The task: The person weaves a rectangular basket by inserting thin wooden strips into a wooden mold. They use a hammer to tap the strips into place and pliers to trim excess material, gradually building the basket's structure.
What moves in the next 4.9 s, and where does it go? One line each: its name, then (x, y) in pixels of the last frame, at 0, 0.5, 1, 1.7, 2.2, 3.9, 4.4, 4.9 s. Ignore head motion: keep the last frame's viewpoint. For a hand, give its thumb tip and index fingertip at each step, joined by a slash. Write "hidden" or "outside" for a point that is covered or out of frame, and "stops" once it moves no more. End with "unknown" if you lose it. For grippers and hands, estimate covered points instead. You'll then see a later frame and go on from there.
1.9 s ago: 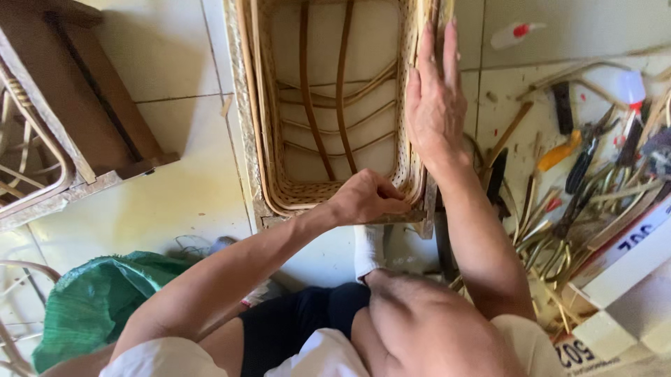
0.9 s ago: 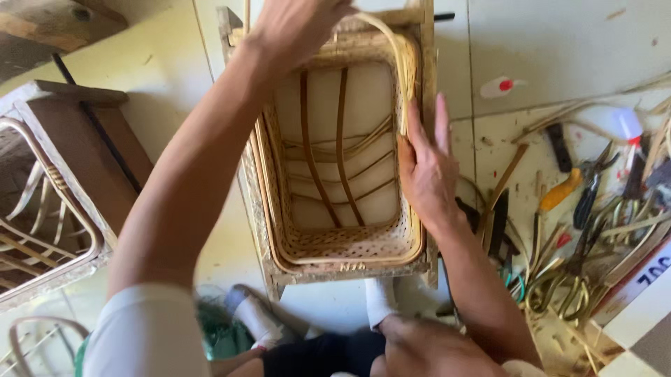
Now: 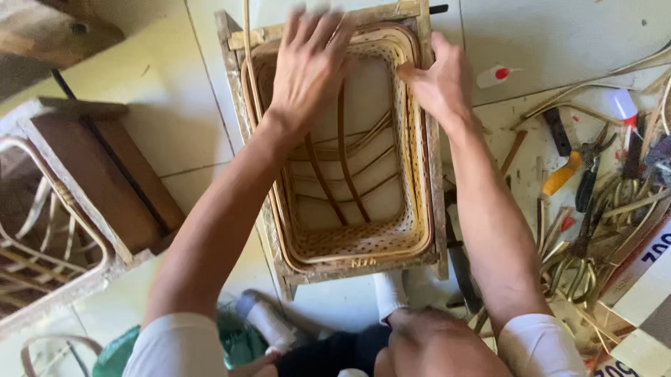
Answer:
wooden mold with woven basket: (338, 147) (337, 162) (339, 138) (354, 145) (356, 144) (348, 143) (337, 141) (339, 141)
long bent rattan rim strip: (359, 253) (356, 268) (350, 242) (364, 243) (369, 242) (362, 251) (362, 248) (367, 241)
left hand: (350, 58)/(343, 26) (382, 57)/(349, 19) (279, 73)/(254, 50) (270, 99)/(268, 59) (264, 100)/(258, 72) (251, 76)/(223, 63) (247, 73)/(233, 74) (249, 75)/(229, 68)
right hand: (406, 76)/(428, 46) (409, 66)/(418, 47) (310, 251)/(308, 235) (298, 262)/(302, 249) (298, 262)/(299, 250) unknown

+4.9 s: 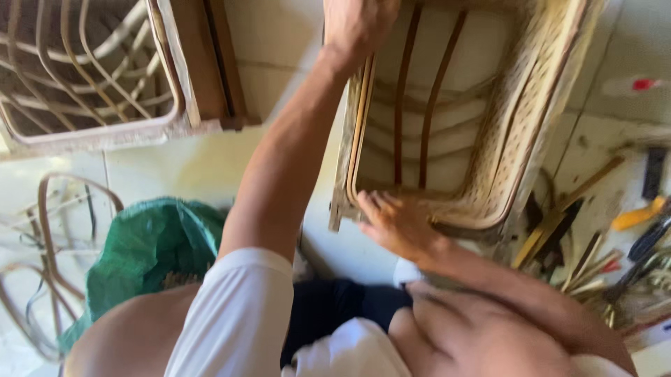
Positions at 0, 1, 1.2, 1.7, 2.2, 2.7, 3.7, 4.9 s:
wooden mold with woven basket: (456, 105) (449, 117) (456, 109) (453, 113) (443, 110) (466, 113) (464, 102) (466, 107)
long bent rattan rim strip: (430, 215) (422, 226) (425, 223) (424, 226) (414, 222) (434, 225) (431, 219) (437, 221)
yellow and black handled cutters: (647, 220) (647, 220) (647, 220) (647, 220) (647, 220) (626, 227) (487, 102) (483, 73)
left hand: outside (387, 6)/outside outside outside outside/(447, 3) (467, 5)/outside outside outside
right hand: (358, 226)/(361, 196) outside outside outside (610, 173)/(635, 159) (618, 212)/(654, 231) (464, 105)/(466, 87) (463, 82)/(464, 73)

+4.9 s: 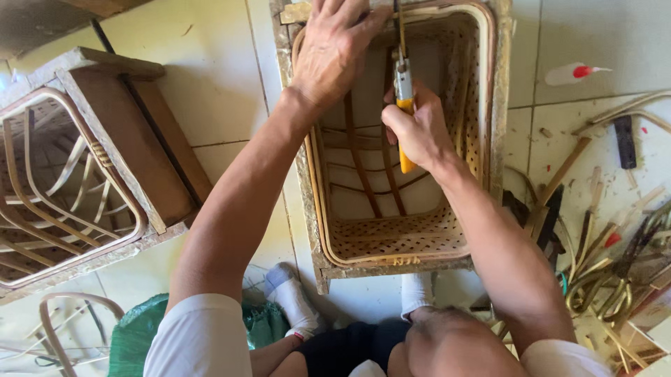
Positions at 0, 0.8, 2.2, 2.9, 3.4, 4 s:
wooden mold with woven basket: (396, 136) (389, 137) (388, 137) (388, 137) (388, 146) (367, 147)
yellow and black handled cutters: (404, 99) (623, 199) (630, 193) stops
left hand: (361, 34)/(387, 4) (398, 35)/(392, 28) (384, 48)/(387, 41) (381, 52)/(385, 44) (391, 57)/(382, 54) (354, 48)/(348, 48)
right hand: (389, 111)/(388, 102) (597, 188)/(653, 190) (405, 25)/(405, 20) (401, 29)/(400, 30) (445, 54)/(463, 52) (396, 38)/(394, 46)

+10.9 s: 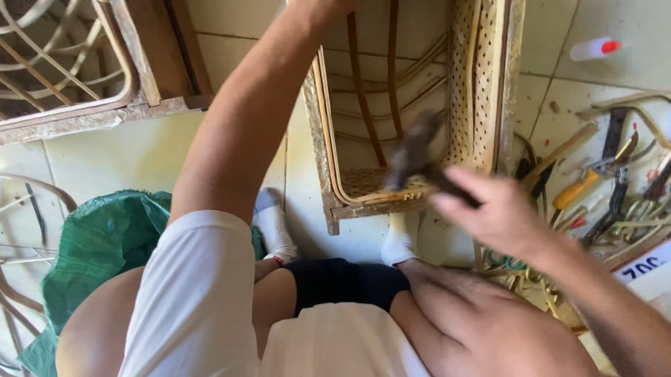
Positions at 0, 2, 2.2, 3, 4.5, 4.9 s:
dark hammer: (432, 168) (496, 247) stops
right hand: (437, 205)/(436, 193) (459, 223)/(459, 209) (356, 216)/(352, 207) (356, 212)/(356, 202) (313, 98)/(297, 98) (414, 95)/(403, 109)

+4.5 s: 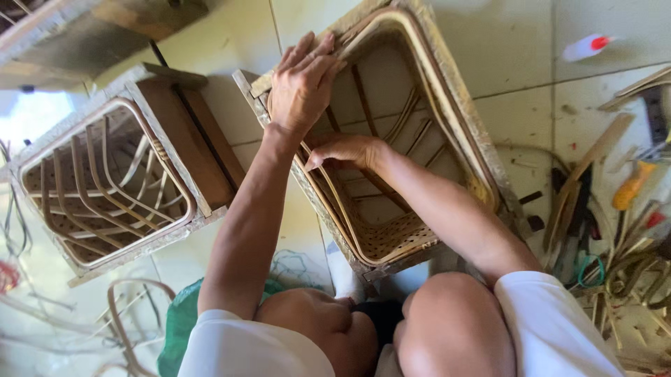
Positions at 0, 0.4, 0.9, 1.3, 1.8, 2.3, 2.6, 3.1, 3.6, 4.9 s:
wooden mold with woven basket: (383, 141) (383, 144) (386, 151) (393, 147) (392, 144) (392, 141) (388, 140) (383, 139) (382, 142) (355, 151)
long bent rattan rim strip: (425, 239) (437, 240) (438, 245) (444, 239) (446, 239) (448, 236) (445, 234) (436, 237) (425, 241) (400, 247)
flat brown wooden strip: (596, 155) (596, 155) (596, 155) (596, 155) (596, 155) (596, 155) (596, 155) (596, 155) (596, 155) (585, 187)
left hand: (336, 61)/(333, 61) (337, 63)/(325, 35) (343, 77)/(336, 47) (343, 70)/(342, 50) (349, 76)/(343, 47) (345, 71)/(343, 44) (343, 68)/(339, 42) (337, 72)/(333, 44) (336, 57)/(335, 35) (311, 69)/(317, 57)
right hand: (310, 165)/(302, 165) (387, 147)/(392, 154) (453, 99)/(425, 91) (448, 107)/(421, 99) (450, 107)/(428, 96) (447, 105)/(426, 94) (344, 130)/(345, 130) (298, 168)/(298, 166) (325, 154)/(336, 145) (607, 135)/(604, 134)

